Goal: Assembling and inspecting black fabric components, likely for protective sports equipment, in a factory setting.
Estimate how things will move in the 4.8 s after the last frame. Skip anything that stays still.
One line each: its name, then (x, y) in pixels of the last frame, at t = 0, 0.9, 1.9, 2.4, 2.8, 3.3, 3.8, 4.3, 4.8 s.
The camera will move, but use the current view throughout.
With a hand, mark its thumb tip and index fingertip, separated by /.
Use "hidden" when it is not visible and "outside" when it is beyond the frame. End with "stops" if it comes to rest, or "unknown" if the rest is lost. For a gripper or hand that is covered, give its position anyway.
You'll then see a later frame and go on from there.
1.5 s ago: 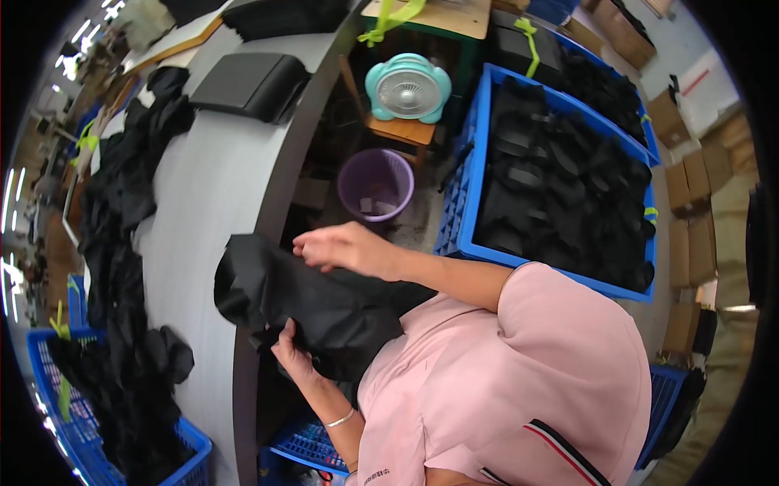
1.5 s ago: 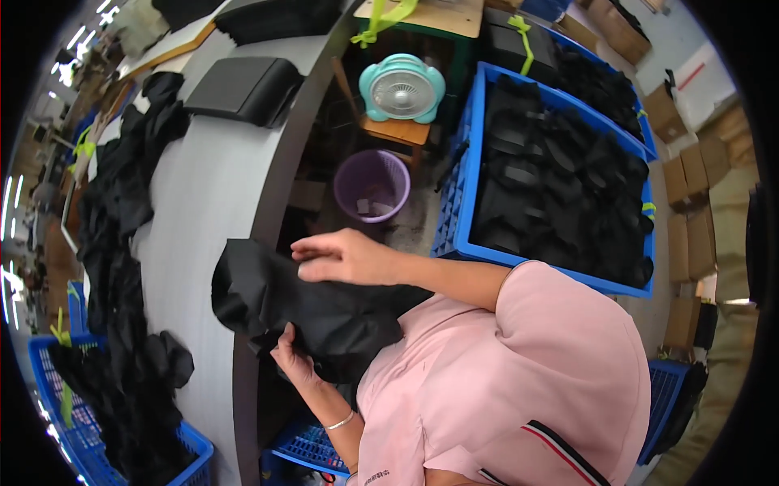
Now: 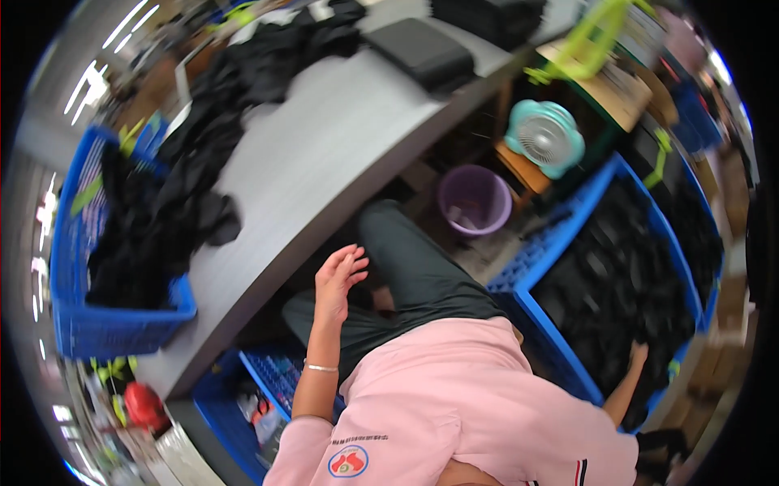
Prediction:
black fabric pouch with strap: (213, 219) (250, 205) (335, 174) (342, 162) (296, 198) (290, 210) (287, 189) (342, 200) (328, 198)
left hand: (337, 261)/(340, 252) (226, 237)/(213, 234) (291, 215)/(290, 209) (363, 237)/(346, 217) (361, 249)/(360, 237) (313, 257)/(284, 253) (334, 227)/(325, 224) (415, 278)/(415, 270) (306, 205)/(307, 201)
right hand: (613, 327)/(625, 328) (329, 244)/(316, 216) (330, 222)/(339, 217) (365, 200)/(359, 199) (351, 238)/(330, 209) (329, 225)/(331, 180) (351, 240)/(338, 228) (336, 181)/(330, 167) (323, 193)/(319, 179)

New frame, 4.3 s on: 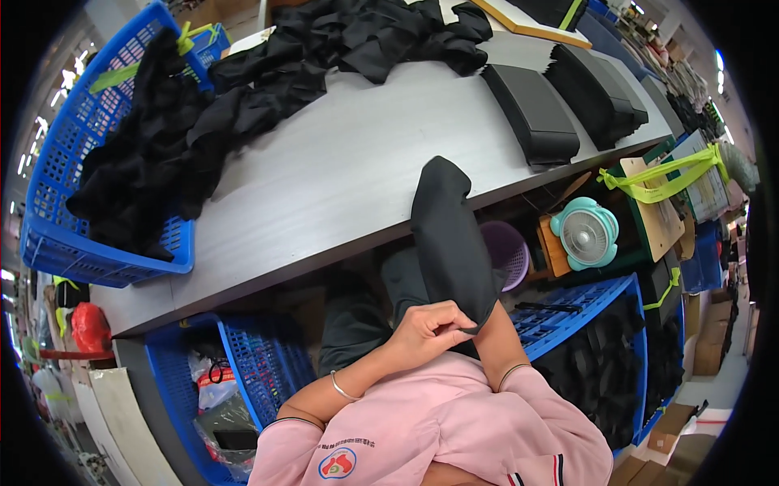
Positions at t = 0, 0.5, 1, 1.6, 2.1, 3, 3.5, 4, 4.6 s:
black fabric pouch with strap: (450, 243) (443, 235) (368, 211) (424, 279) (414, 295) (439, 286) (359, 242) (336, 282) (376, 295)
left hand: (466, 335)/(470, 328) (400, 220)/(402, 216) (325, 153)/(329, 153) (425, 236)/(425, 232) (384, 223)/(394, 235) (427, 279)/(440, 261) (355, 219)/(363, 199) (327, 205)/(344, 187) (387, 239)/(379, 205)
right hand: (429, 206)/(431, 191) (418, 215)/(418, 198) (454, 266)/(463, 235) (445, 259)/(459, 223) (449, 273)/(435, 268) (372, 285)/(371, 299) (389, 307)/(397, 282) (409, 325)/(404, 317) (442, 245)/(434, 248)

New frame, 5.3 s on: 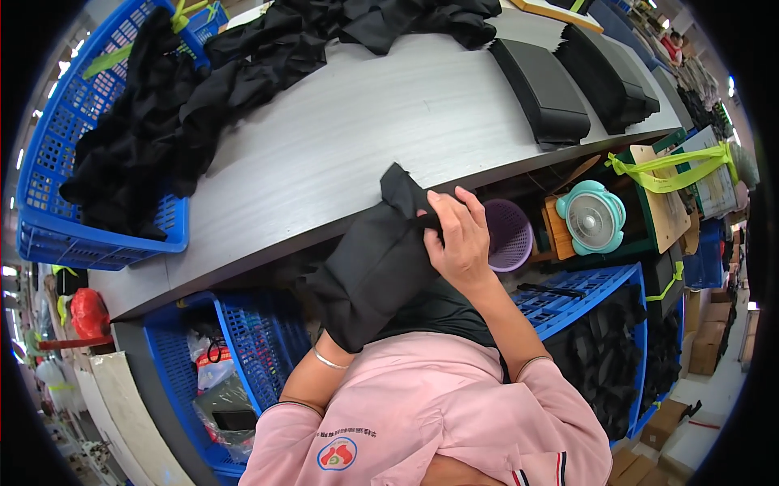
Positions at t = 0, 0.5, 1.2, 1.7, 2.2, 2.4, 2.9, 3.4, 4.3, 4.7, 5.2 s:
black fabric pouch with strap: (377, 258) (382, 254) (387, 136) (398, 141) (374, 145) (371, 141) (395, 140) (402, 132) (386, 135) stops
flat black insert panel: hidden hidden hidden hidden hidden hidden hidden hidden (543, 78) (538, 97) (475, 179)
short stack of black panels: (540, 91) (540, 91) (540, 91) (540, 91) (540, 91) (540, 91) (540, 91) (540, 91) (539, 90) (536, 109) (536, 109)
left hand: (410, 259)/(414, 224) (399, 270)/(402, 240) (375, 213)/(376, 192) (351, 146)/(371, 143) (396, 221)/(396, 204) (396, 202)/(384, 192) (366, 181)/(351, 156) (392, 184)/(360, 153) (378, 188)/(350, 166) (388, 229)/(382, 214) (440, 220)/(466, 219)
right hand: (430, 223)/(433, 196) (441, 212)/(448, 208) (477, 104)/(479, 93) (402, 172)/(406, 169) (408, 185)/(415, 181) (405, 188)/(414, 180) (433, 185)/(443, 162) (454, 168)/(458, 150) (533, 95)/(543, 84) (537, 110)/(541, 109) (477, 234)/(480, 229)

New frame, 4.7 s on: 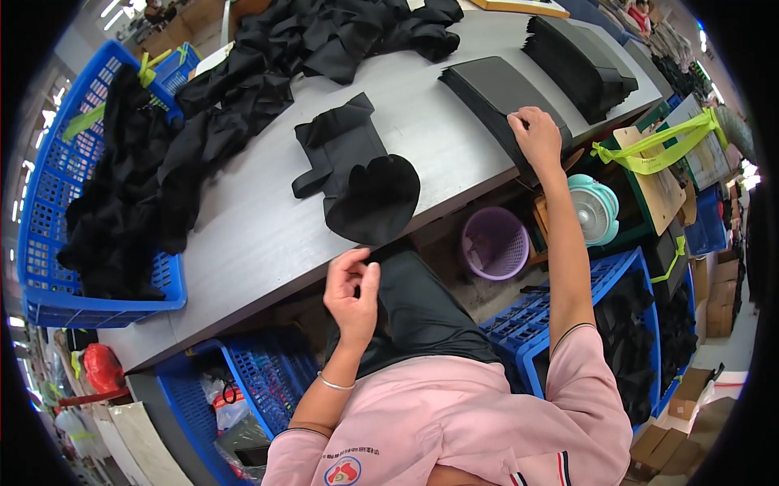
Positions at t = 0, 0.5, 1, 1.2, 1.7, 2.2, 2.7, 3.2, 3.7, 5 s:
black fabric pouch with strap: (355, 170) (355, 170) (355, 170) (355, 170) (350, 162) (408, 184) (437, 184) (433, 192) (417, 184) (386, 199)
flat black insert panel: (511, 103) (455, 203) (453, 268) (437, 266) (419, 264) (430, 271) (441, 277) hidden hidden hidden
left hand: (374, 268)/(365, 254) (425, 250)/(452, 242) (470, 268)/(480, 252) (458, 271)/(465, 255) (344, 228)/(341, 201) (434, 288)/(445, 257) (413, 273)/(405, 228) (422, 284)/(415, 240) (381, 277)/(370, 245) (369, 284)/(362, 273)
right hand: (512, 118)/(516, 115) (463, 260)/(466, 254) (493, 308)/(490, 305) (464, 313)/(489, 275) (445, 287)/(443, 258) (422, 238)/(422, 218) (455, 216)/(444, 201) (456, 220)/(433, 209) (413, 245)/(417, 223) (378, 277)/(379, 263)

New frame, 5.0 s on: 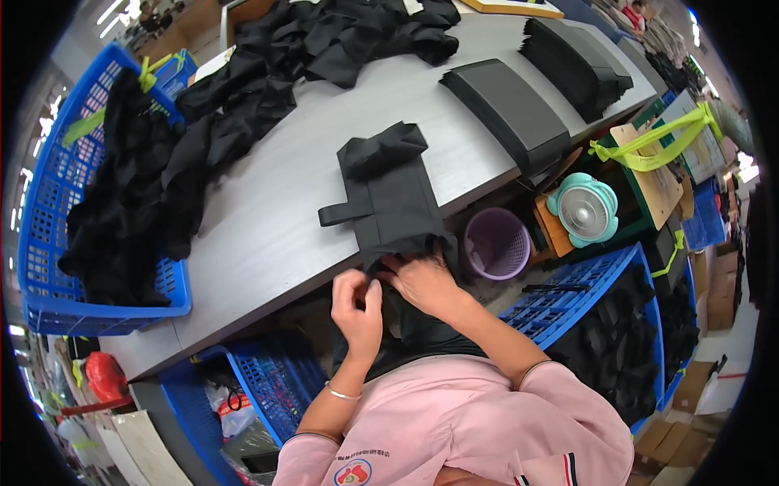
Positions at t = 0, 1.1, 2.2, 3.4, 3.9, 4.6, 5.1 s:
black fabric pouch with strap: (392, 200) (403, 238) (474, 275) (591, 362) hidden hidden hidden
black fabric pouch with strap: hidden hidden hidden hidden hidden (192, 157) (362, 199)
left hand: (378, 285)/(371, 275) (398, 247)/(391, 191) (450, 281)/(442, 262) (436, 280)/(442, 273) (386, 288)/(391, 276) (161, 183)/(155, 179) (362, 261)/(342, 251)
right hand: (386, 279)/(386, 265) (437, 269)/(431, 260) (510, 282)/(504, 282) (604, 371)/(610, 365) (550, 374)/(576, 368) (543, 309)/(550, 310) (402, 247)/(406, 201)

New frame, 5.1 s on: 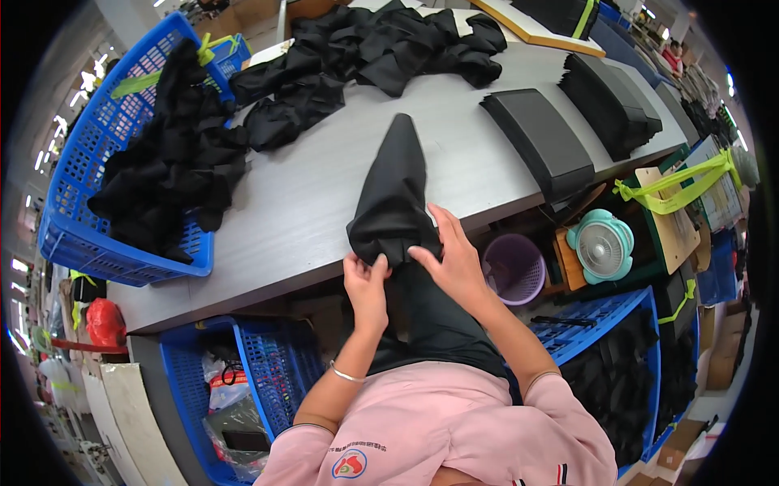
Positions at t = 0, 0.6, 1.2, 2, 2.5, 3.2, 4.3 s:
black fabric pouch with strap: (393, 198) (371, 203) (467, 268) (391, 238) (353, 241) (412, 302) (453, 312)
left hand: (384, 255)/(367, 245) (378, 236)/(379, 229) (480, 360)/(484, 354) (364, 179)/(368, 181) (298, 182)/(303, 179) (405, 270)/(405, 269) (447, 329)/(464, 313)
right hand: (423, 248)/(433, 206) (412, 274)/(404, 266) (438, 285)/(437, 279) (395, 302)/(392, 290) (482, 368)/(477, 342) (421, 261)/(433, 218) (379, 335)/(374, 336)

